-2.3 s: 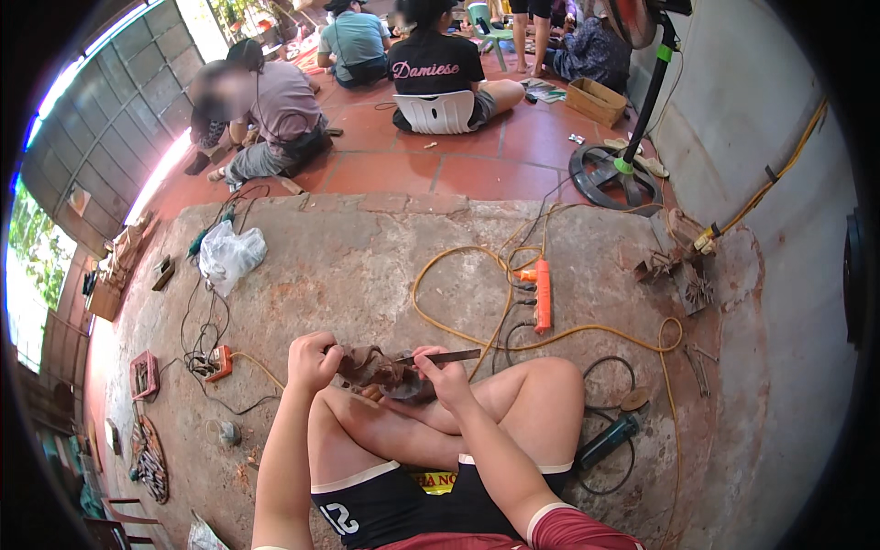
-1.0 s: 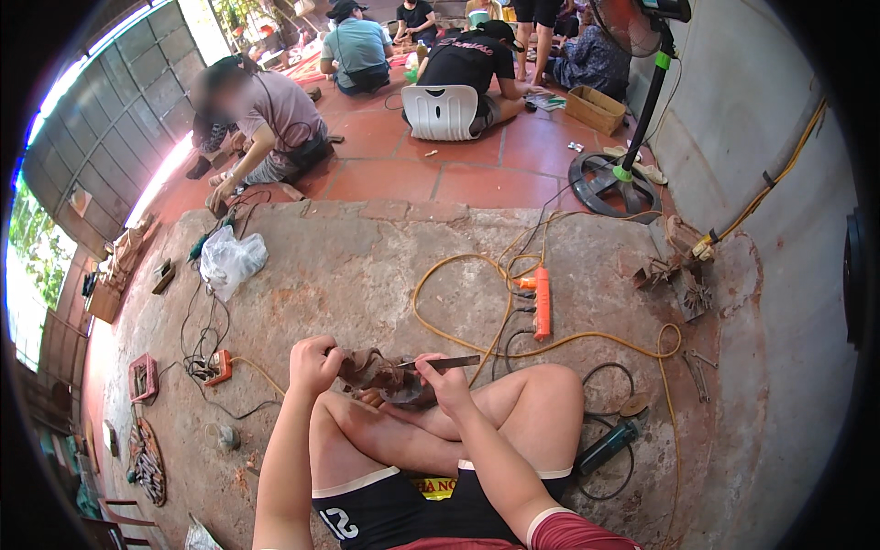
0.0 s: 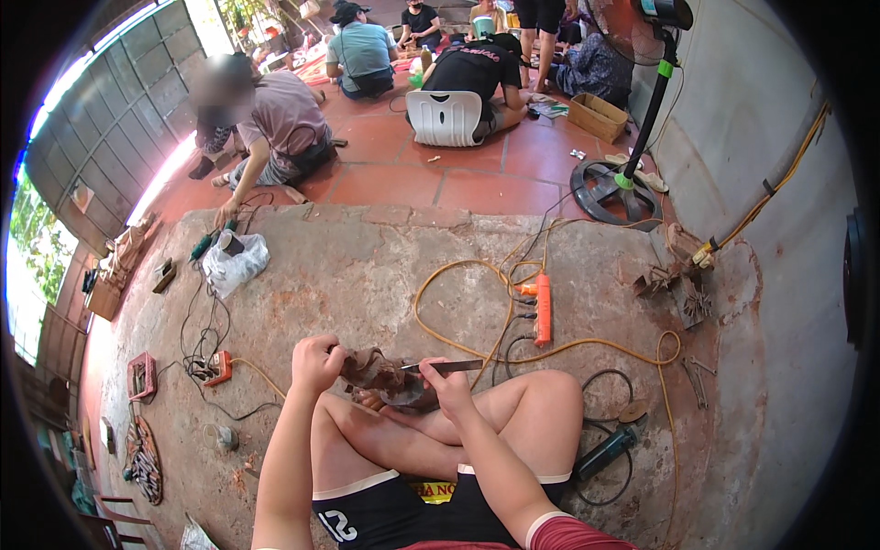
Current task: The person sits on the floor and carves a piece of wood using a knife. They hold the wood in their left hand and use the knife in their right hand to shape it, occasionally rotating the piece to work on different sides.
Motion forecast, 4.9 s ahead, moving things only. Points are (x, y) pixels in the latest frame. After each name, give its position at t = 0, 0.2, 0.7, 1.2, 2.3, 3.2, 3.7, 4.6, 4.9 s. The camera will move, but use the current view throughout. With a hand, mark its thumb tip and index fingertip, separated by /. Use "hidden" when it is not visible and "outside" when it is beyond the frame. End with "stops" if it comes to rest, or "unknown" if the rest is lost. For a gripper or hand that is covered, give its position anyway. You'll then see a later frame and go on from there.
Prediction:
carved dark wooden statue: (386, 378) (387, 377) (389, 370) (398, 365) (415, 373) (422, 384) stops
flat steel carving knife: (444, 367) (448, 365) (456, 362) (457, 361) (483, 357) stops
left hand: (339, 349)/(333, 352) (339, 350)/(333, 355) (339, 339)/(335, 343) (355, 320)/(349, 328) (402, 327)/(389, 335) (419, 344)/(404, 350) stops
right hand: (422, 366)/(422, 366) (427, 364)/(426, 365) (436, 357)/(436, 359) (440, 356)/(440, 357) (466, 347)/(467, 348) stops

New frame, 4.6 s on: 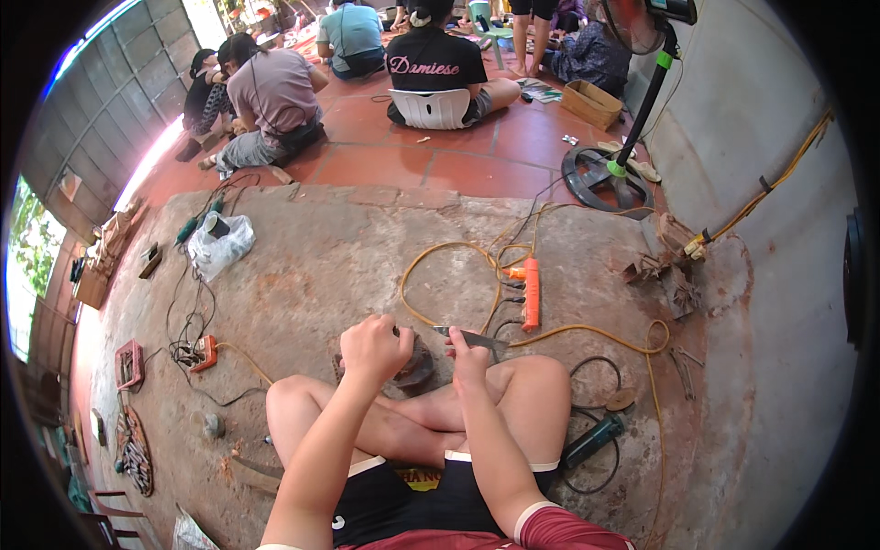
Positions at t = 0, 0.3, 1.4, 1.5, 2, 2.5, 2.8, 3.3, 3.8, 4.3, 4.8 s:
carved dark wooden statue: (414, 366) (413, 366) (416, 368) (416, 369) (418, 372) (418, 367) (419, 366) (416, 364) (419, 364) (407, 358) (397, 360)
flat steel carving knife: (469, 338) (469, 338) (465, 339) (461, 338) (454, 341) (457, 340) (450, 343) (444, 350) (457, 349) (459, 350) (446, 355)
left hand: (402, 330)/(388, 336) (403, 330)/(388, 337) (402, 339)/(386, 345) (404, 341)/(388, 348) (406, 341)/(390, 350) (402, 341)/(386, 346) (401, 341)/(384, 344) (400, 341)/(384, 346) (403, 341)/(386, 346) (393, 350)/(376, 337) (371, 337)/(368, 324)
right hand: (451, 330)/(453, 331) (452, 330)/(454, 332) (447, 331)/(448, 330) (443, 332)/(444, 331) (437, 334)/(435, 332) (440, 332)/(438, 330) (428, 337)/(426, 337) (425, 339)/(425, 338) (438, 336)/(436, 335) (432, 336)/(428, 334) (426, 340)/(421, 340)

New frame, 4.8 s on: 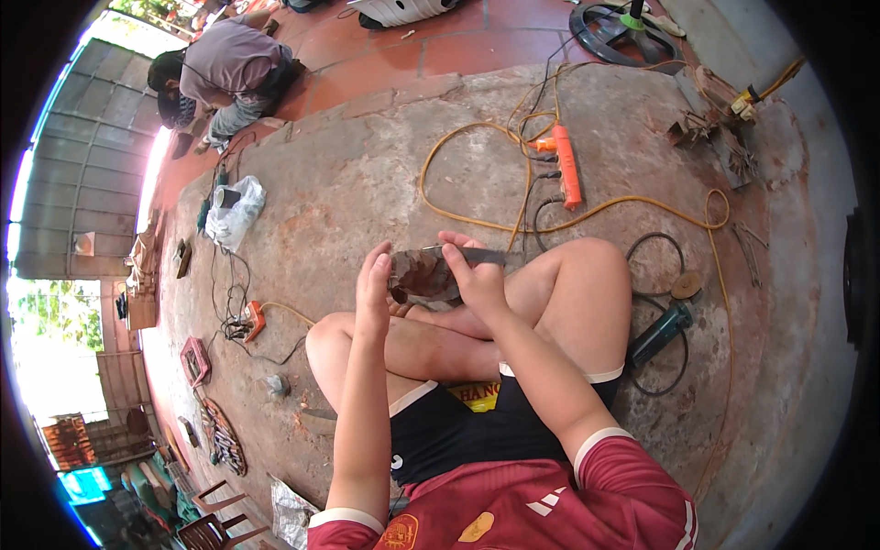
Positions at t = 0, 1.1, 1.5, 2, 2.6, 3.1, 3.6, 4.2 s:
carved dark wooden statue: (422, 274) (439, 314) (438, 315) (444, 312) (413, 302) stops
flat steel carving knife: (476, 256) (493, 264) (466, 256) (487, 251) (474, 259) (460, 256) (464, 251) (465, 249)
left hand: (383, 257)/(384, 240) (442, 365)/(401, 302) (447, 363)/(411, 303) (456, 368)/(423, 301) (377, 310)/(372, 288) (366, 327)/(364, 302) stops
right hand: (448, 244)/(444, 245) (469, 272)/(466, 266) (449, 268)/(452, 267) (469, 255)/(471, 256) (452, 261)/(451, 260) (440, 262)/(442, 262) (443, 259)/(445, 260) (446, 257)/(451, 257)

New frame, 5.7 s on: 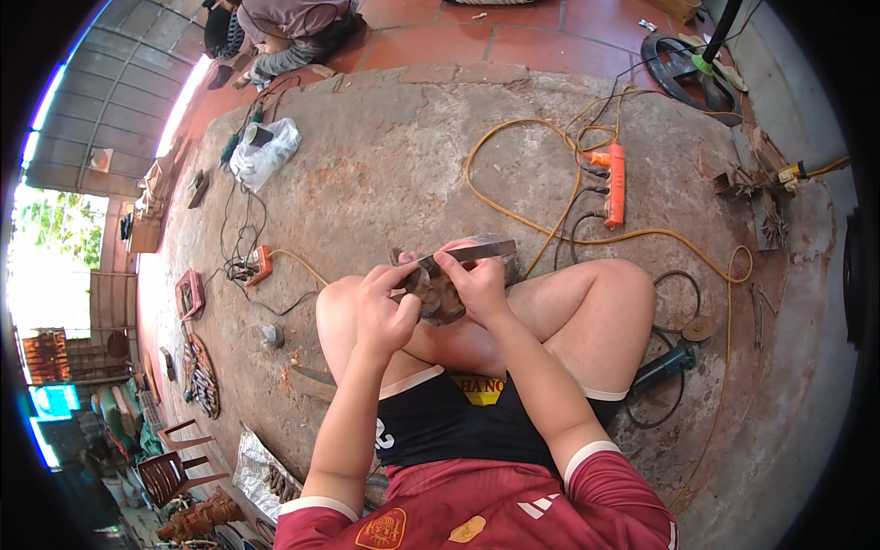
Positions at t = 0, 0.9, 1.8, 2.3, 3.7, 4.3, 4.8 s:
flat steel carving knife: (467, 254) (479, 247) (518, 238) (499, 250) (504, 254) (521, 260) (513, 260)
left hand: (410, 296)/(412, 267) (409, 293)/(414, 268) (405, 289)/(411, 267) (388, 280)/(398, 260) stops
right hand: (438, 254)/(442, 254) (455, 244)/(458, 246) (498, 228)/(501, 232) (477, 251)/(480, 249) (483, 251)/(486, 255) (497, 255)/(499, 260) (490, 254)/(494, 261)

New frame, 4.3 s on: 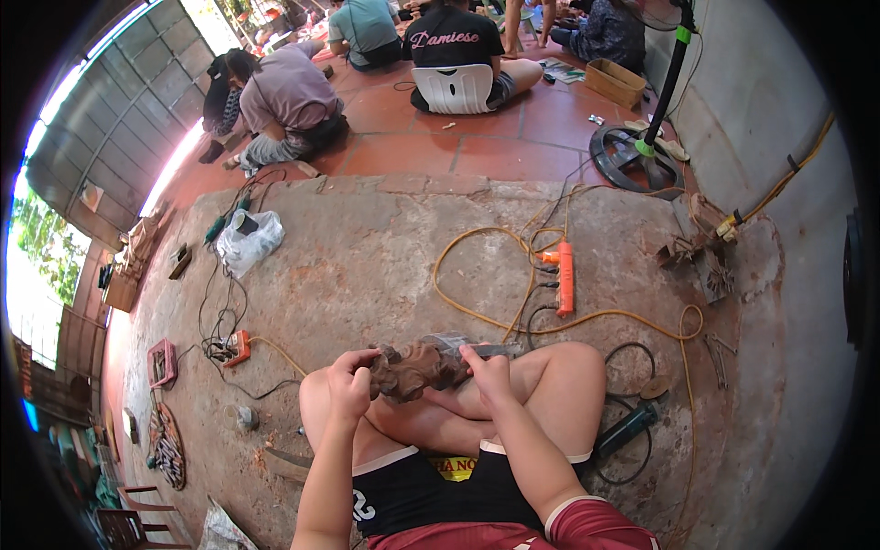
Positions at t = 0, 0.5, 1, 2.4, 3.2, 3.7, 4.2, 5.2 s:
flat steel carving knife: (483, 351) (476, 352) (464, 353) (465, 347) (473, 343) (467, 343) (476, 341) (473, 340)
right hand: (462, 348)/(464, 352) (455, 348)/(459, 354) (445, 352)/(445, 351) (449, 345)/(451, 352) (452, 344)/(457, 353) (446, 343)/(453, 351) (457, 341)/(461, 348) (453, 339)/(457, 342)

